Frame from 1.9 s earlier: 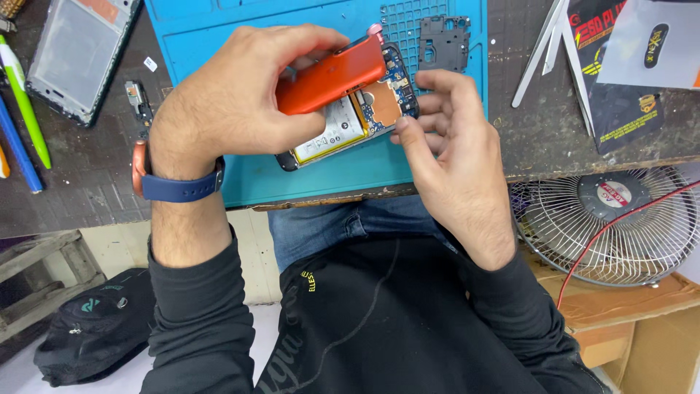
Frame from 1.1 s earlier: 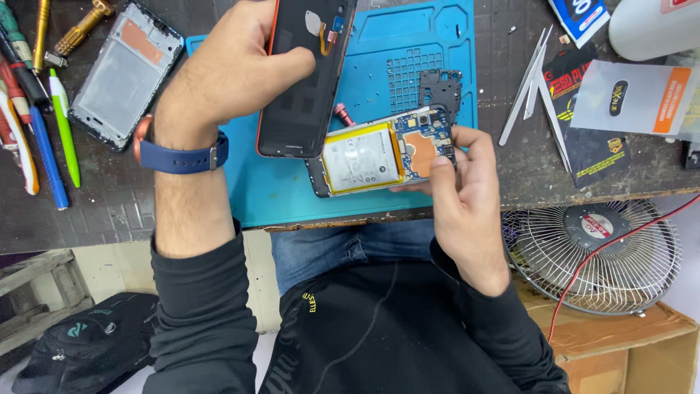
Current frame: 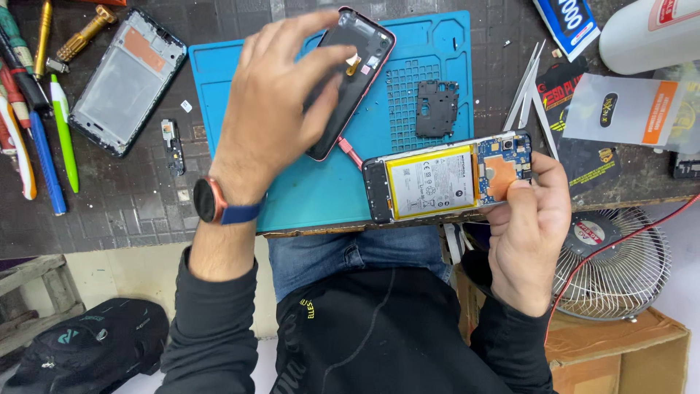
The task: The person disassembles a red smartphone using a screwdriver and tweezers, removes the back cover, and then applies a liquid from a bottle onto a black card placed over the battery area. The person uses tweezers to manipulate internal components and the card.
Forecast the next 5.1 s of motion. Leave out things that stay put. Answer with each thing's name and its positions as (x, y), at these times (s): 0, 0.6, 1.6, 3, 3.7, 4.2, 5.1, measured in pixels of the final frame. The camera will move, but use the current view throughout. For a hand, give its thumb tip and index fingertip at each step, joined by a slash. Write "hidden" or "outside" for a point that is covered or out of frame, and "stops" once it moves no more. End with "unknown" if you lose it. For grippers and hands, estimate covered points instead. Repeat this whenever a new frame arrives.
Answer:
red phone back cover: (346, 82) (310, 72) stops
opened phone with exposed battery: (446, 177) (502, 175) (470, 174) (362, 204) (353, 198) (354, 198) (354, 192)
pink screwdriver: (349, 151) (370, 174) (202, 128) (224, 106) stops
left hand: (328, 85)/(341, 56) (380, 183)/(369, 165) (211, 124)/(196, 115) (339, 201)/(403, 186) (325, 193)/(383, 174) (338, 199)/(386, 165) (341, 205)/(378, 160)
right hand: (518, 182)/(521, 154) (573, 185)/(578, 162) (542, 176)/(546, 153) (398, 157)/(402, 116) (381, 183)/(386, 168) (388, 184)/(391, 172) (385, 184)/(382, 163)

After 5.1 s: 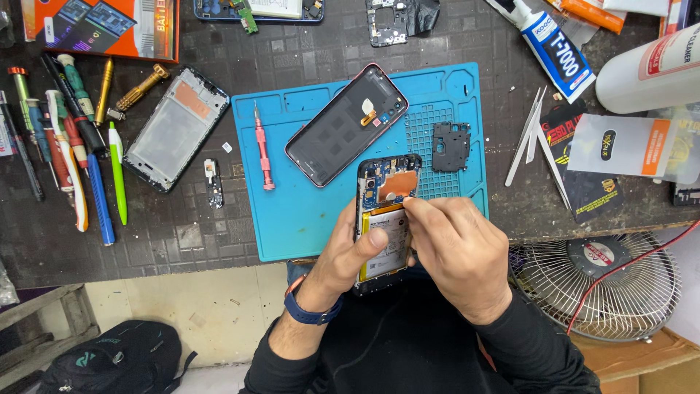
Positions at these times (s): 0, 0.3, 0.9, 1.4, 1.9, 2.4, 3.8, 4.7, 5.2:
opened phone with exposed battery: (386, 223) (388, 227) (387, 221) (362, 202) (365, 196) (374, 187) (370, 190) (359, 194) (355, 197)
metal tweezers: (525, 137) (525, 137) (525, 137) (527, 115) (560, 130) (507, 253) (417, 305) (441, 284) (408, 307)
left hand: (378, 237)/(404, 193) (381, 238)/(409, 198) (363, 227)/(414, 199) (309, 177)/(393, 179) (312, 171)/(400, 174) (327, 164)/(405, 148) (318, 168)/(404, 156) (308, 173)/(390, 163) (300, 184)/(378, 164)
right hand: (413, 216)/(413, 198) (420, 218)/(418, 199) (455, 189)/(465, 187) (519, 148)/(541, 135) (551, 160)/(557, 153) (478, 244)/(492, 241) (396, 279)/(425, 308) (400, 277)/(421, 273) (394, 302)/(416, 310)

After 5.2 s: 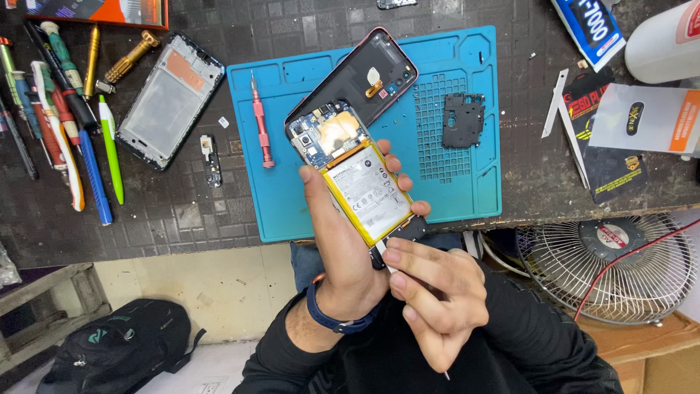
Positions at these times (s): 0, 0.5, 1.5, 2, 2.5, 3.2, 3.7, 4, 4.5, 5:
opened phone with exposed battery: (357, 183) (359, 183) (340, 193) (337, 191) (358, 188) (371, 189) (367, 187) (363, 189) (341, 200) (338, 243)
metal tweezers: (411, 306) (458, 297) (422, 317) (628, 122) (541, 106) stops
black ESD Plus card: (605, 139) (605, 139) (605, 139) (605, 139) (630, 142) (636, 133) (657, 182) (679, 257) (518, 200) (511, 192)
clear packet with orange stripe: (650, 119) (650, 119) (650, 119) (650, 119) (650, 119) (698, 121) outside (671, 115) stops
left hand: (297, 169)/(382, 147) (304, 166)/(388, 149) (283, 189)/(361, 153) (279, 187)/(354, 147) (303, 184)/(378, 149) (319, 180)/(396, 149) (309, 182)/(388, 143) (304, 199)/(382, 143) (290, 246)/(359, 159) (301, 306)/(353, 192)
right hand: (398, 293)/(421, 304) (402, 277)/(435, 275) (404, 297)/(418, 307) (585, 160)/(620, 130) (606, 188)/(656, 179) (614, 188)/(677, 177) (680, 235)/(667, 251) (611, 288)/(604, 273) (440, 243)/(428, 244) (424, 246)/(427, 235)

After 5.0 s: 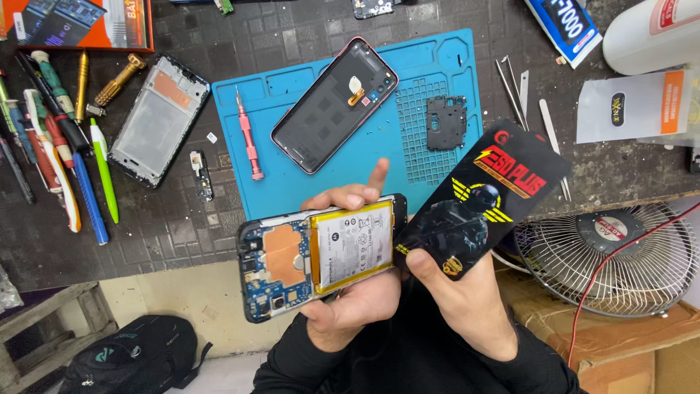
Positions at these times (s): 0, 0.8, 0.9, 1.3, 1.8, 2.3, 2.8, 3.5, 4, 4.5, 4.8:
opened phone with exposed battery: (323, 256) (402, 310) (401, 312) (398, 315) (398, 319) (402, 319) (401, 318) stops
black ESD Plus card: (483, 200) (473, 259) (473, 269) (471, 316) (467, 326) (500, 319) (490, 290) (491, 236) (498, 289) (482, 302) (479, 308)
left hand: (288, 322)/(336, 205) (394, 286)/(425, 255) (389, 287)/(422, 259) (388, 284)/(418, 265) (388, 291)/(409, 272) (392, 291)/(411, 279) (389, 290)/(409, 271) (378, 277)/(402, 253) (376, 284)/(398, 265) (377, 286)/(397, 272) (381, 288)/(400, 274)
right hand: (413, 252)/(415, 241) (447, 274)/(454, 259) (449, 278)/(457, 264) (450, 297)/(446, 272) (444, 299)/(448, 276) (447, 297)/(444, 274) (436, 284)/(438, 274) (441, 271)/(435, 262) (438, 278)/(440, 267) (437, 289)/(432, 262) (444, 300)/(432, 262)

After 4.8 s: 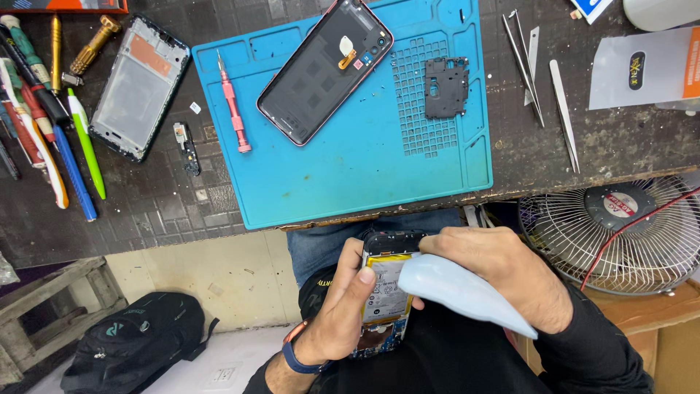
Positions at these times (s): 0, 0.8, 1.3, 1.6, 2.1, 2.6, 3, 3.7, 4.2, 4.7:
opened phone with exposed battery: (387, 295) (385, 300) (386, 298) (372, 293) (371, 268) (392, 256) (402, 252) (420, 251) (416, 240) (407, 240)
black ESD Plus card: (465, 292) (445, 279) (457, 265) (431, 322) (358, 157) (376, 106) (399, 89) (402, 57) (388, 54) (373, 53)
white cleaner bottle: (663, 11) (663, 11) (663, 11) (663, 11) (663, 11) outside outside (597, 79) (540, 90) (517, 93)
left hand: (369, 269)/(391, 255) (366, 270)/(387, 259) (367, 268)/(408, 255) (364, 267)/(395, 230) (336, 229)/(380, 201) (347, 188)/(421, 187) (365, 176)/(421, 187) (384, 174)/(462, 159) (376, 162)/(459, 152) (365, 161)/(447, 151)
right hand: (436, 282)/(424, 242) (424, 267)/(422, 251) (431, 264)/(426, 243) (422, 264)/(419, 247) (552, 168)/(686, 115) outside (669, 65)/outside (613, 46)/(586, 63) (541, 81)/(558, 71) (539, 97)/(568, 111)

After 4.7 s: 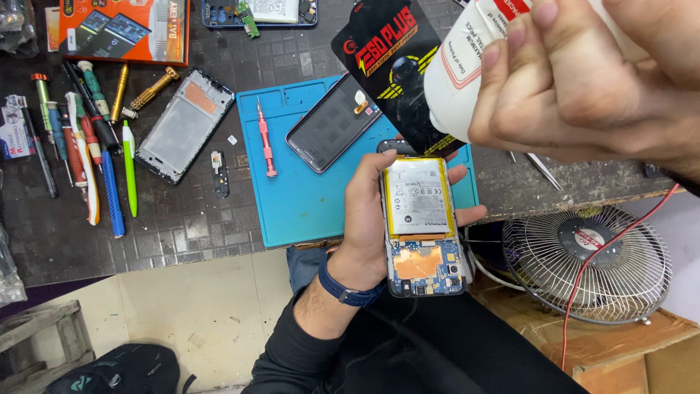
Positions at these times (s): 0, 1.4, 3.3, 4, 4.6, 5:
opened phone with exposed battery: (421, 217) (417, 216) (417, 220) (422, 228) (429, 263) (418, 277)
black ESD Plus card: (397, 74) (398, 74) (407, 80) (423, 95) (425, 172) (433, 245)
white cleaner bottle: (498, 57) (502, 61) (579, 65) (656, 86) (619, 71) (619, 71)
left hand: (389, 150)/(448, 146) (387, 149)/(447, 160) (384, 155)/(449, 152) (395, 173)/(455, 184) (417, 218)/(431, 188) (412, 236)/(423, 221)
right hand: (510, 60)/(525, 59) (512, 65)/(545, 66) (575, 70)/(580, 32) (630, 97)/(675, 77) (460, 208)/(471, 190) (459, 249)/(456, 232)

